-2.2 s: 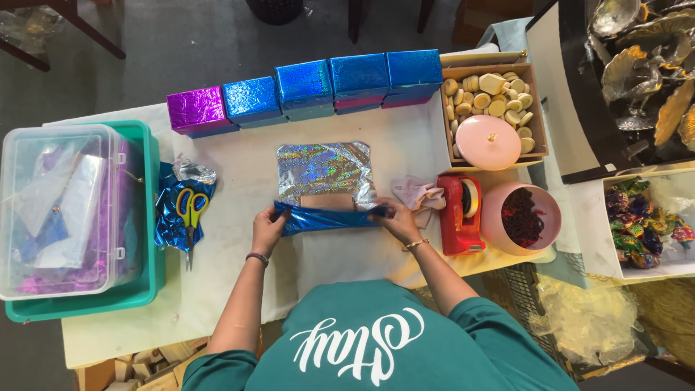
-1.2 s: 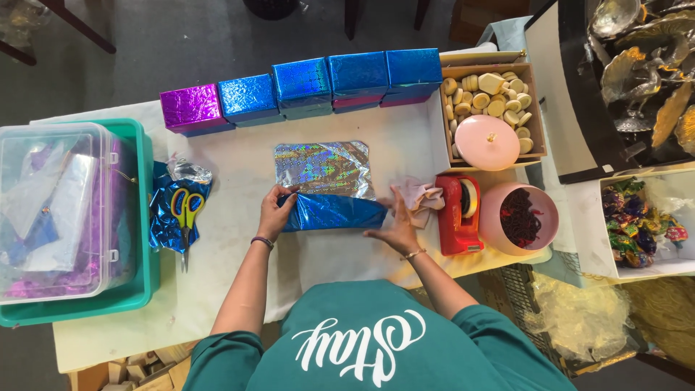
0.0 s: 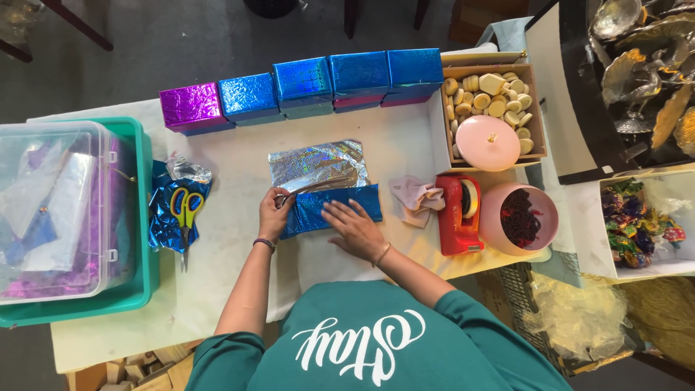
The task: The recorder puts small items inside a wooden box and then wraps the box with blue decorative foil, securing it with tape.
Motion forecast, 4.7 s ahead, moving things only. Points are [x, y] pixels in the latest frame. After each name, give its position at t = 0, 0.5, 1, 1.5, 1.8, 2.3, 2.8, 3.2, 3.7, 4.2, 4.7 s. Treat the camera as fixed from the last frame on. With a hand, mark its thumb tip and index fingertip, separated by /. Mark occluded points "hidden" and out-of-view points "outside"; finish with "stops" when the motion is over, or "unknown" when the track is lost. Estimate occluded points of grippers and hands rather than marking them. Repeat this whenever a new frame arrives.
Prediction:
left hand: [294, 196]/[289, 195] [285, 220]/[271, 206] [286, 208]/[264, 188] [315, 238]/[308, 190] [314, 236]/[303, 187] [316, 239]/[307, 181] [306, 216]/[276, 182] [280, 200]/[261, 190] [300, 196]/[290, 188] [323, 232]/[314, 193] [325, 233]/[316, 194]
right hand: [329, 240]/[321, 213] [336, 232]/[314, 188] [334, 235]/[312, 190] [334, 235]/[314, 188] [341, 237]/[319, 188] [338, 242]/[321, 197] [343, 229]/[322, 195] [344, 228]/[323, 193] [342, 229]/[322, 195] [347, 230]/[327, 193] [344, 207]/[345, 184]

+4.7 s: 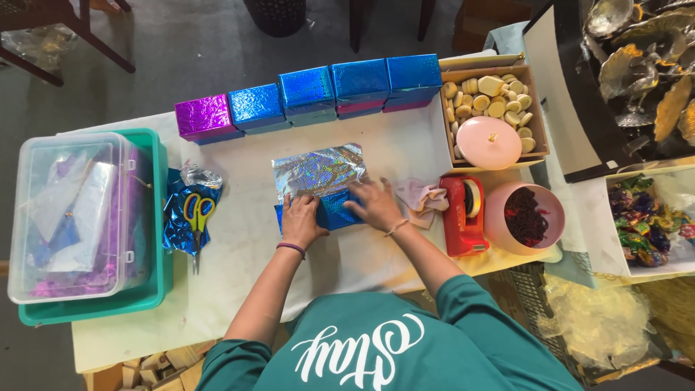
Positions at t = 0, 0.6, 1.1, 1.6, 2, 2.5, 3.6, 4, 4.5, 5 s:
piece of clear tape: hidden hidden [478, 241] [478, 241] [476, 243] [480, 247] [349, 195] [335, 185] [332, 194] [332, 199]
right hand: [345, 208]/[346, 185] [474, 232]/[477, 232] [480, 237]/[480, 237] [482, 236]/[481, 233] [483, 243]/[498, 239] [482, 247]/[494, 242] [352, 197]/[350, 193] [333, 190]/[330, 174] [332, 199]/[329, 183] [335, 201]/[333, 198]

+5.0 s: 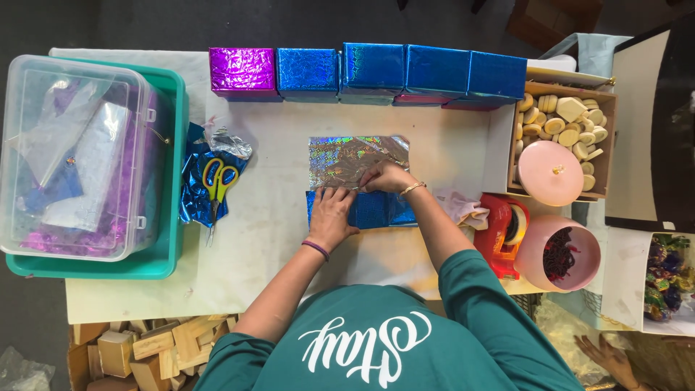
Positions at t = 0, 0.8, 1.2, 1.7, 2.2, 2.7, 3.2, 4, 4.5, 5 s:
wooden box in blue foil wrapping: [362, 200] [360, 201] [359, 200] [362, 192] [369, 185] [365, 185] [378, 200] [368, 205] stops
left hand: [357, 233]/[355, 190] [357, 233]/[355, 191] [357, 234]/[354, 190] [362, 227]/[357, 179] [355, 152]/[347, 125] [347, 133]/[345, 129] [357, 179]/[355, 178] [358, 228]/[358, 221] [352, 229]/[358, 218] [352, 230]/[358, 219]
right hand: [365, 190]/[363, 185] [369, 187]/[364, 184] [371, 222]/[363, 191] [478, 344]/[434, 262] outside outside [370, 255]/[374, 249] [415, 184]/[414, 174] [419, 192]/[417, 190] [374, 236]/[367, 208]

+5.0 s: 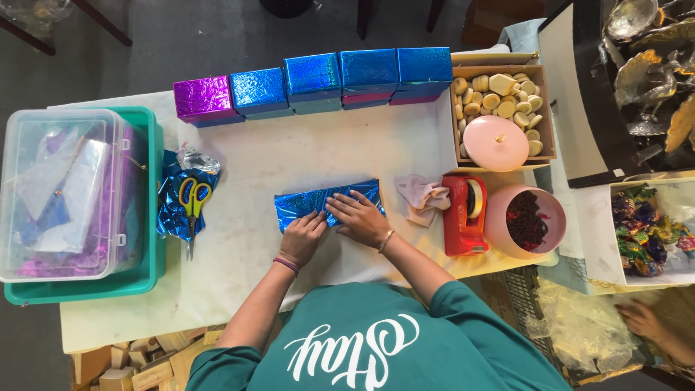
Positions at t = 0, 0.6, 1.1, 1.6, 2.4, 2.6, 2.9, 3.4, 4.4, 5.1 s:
wooden box in blue foil wrapping: [328, 204] [328, 198] [328, 184] [327, 182] [326, 176] stops
piece of clear tape: hidden hidden hidden hidden hidden hidden hidden [480, 230] [479, 241] [391, 208]
left hand: [320, 230]/[324, 220] [317, 208]/[320, 206] [314, 194]/[317, 186] [305, 189]/[299, 176] [313, 190]/[318, 172] [312, 190]/[318, 171] [314, 185]/[319, 168] [314, 183]/[319, 167] [313, 180]/[317, 164] [313, 188]/[317, 169]
right hand: [340, 231]/[328, 205] [335, 210]/[330, 197] [337, 198]/[332, 181] [336, 193]/[332, 179] [337, 185]/[342, 176] [392, 183]/[395, 179] [493, 227]/[498, 225] [482, 233]/[485, 234] [482, 245]/[497, 239] [393, 210]/[392, 205]

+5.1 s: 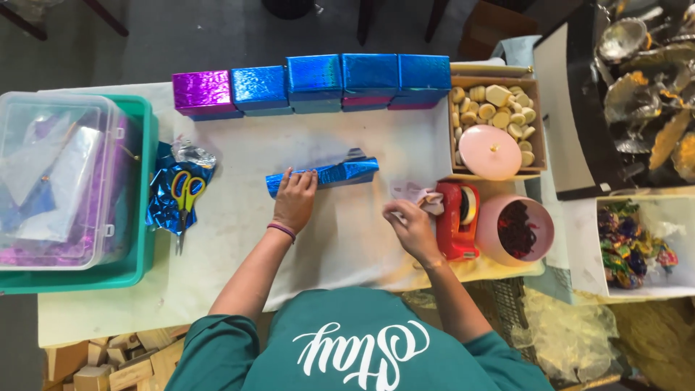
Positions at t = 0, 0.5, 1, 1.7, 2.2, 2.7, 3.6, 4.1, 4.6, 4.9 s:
wooden box in blue foil wrapping: [323, 176] [324, 177] [323, 176] [325, 176] [324, 176] [325, 178] [343, 184] [357, 218] stops
piece of clear tape: [386, 213] [332, 170] [328, 169] [328, 171] hidden hidden hidden hidden hidden hidden
left hand: [309, 189]/[314, 171] [311, 190]/[315, 172] [310, 190]/[315, 171] [310, 189]/[315, 171] [313, 191]/[316, 171] [312, 192]/[316, 173] [336, 197]/[332, 174] [336, 242]/[326, 185] [348, 244]/[324, 177] [353, 241]/[343, 198]
right hand: [387, 215]/[387, 210] [330, 170]/[336, 151] [327, 164]/[329, 148] [329, 171]/[348, 165] [324, 197]/[327, 168] [323, 208]/[325, 170] [361, 228]/[366, 208] [353, 230]/[353, 203] [350, 236]/[349, 210] [355, 231]/[356, 206]

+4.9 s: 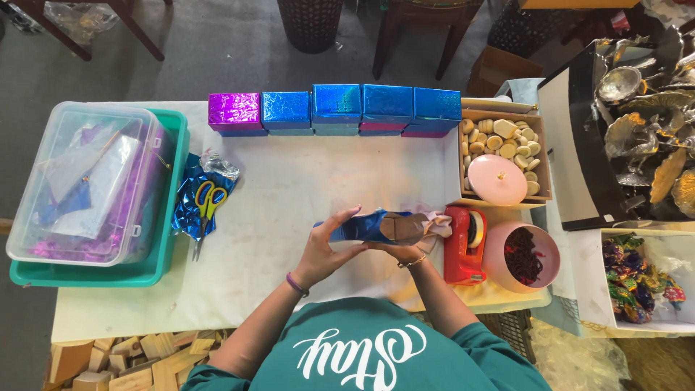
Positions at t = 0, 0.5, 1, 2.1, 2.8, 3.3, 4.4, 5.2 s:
wooden box in blue foil wrapping: [372, 228] [370, 227] [376, 224] [370, 227] [345, 213] [347, 218] [343, 210] [343, 212]
left hand: [366, 249]/[359, 208] [363, 241]/[356, 218] [357, 226]/[356, 213] [355, 225]/[350, 217] [340, 234]/[325, 192] [344, 226]/[341, 214] [338, 202]/[339, 198] [338, 203]/[338, 197]
right hand: [366, 246]/[367, 222] [362, 244]/[365, 220] [361, 245]/[364, 223] [361, 248]/[365, 224] [347, 241]/[349, 219] [345, 240]/[344, 216] [343, 214]/[347, 192] [360, 200]/[356, 188]

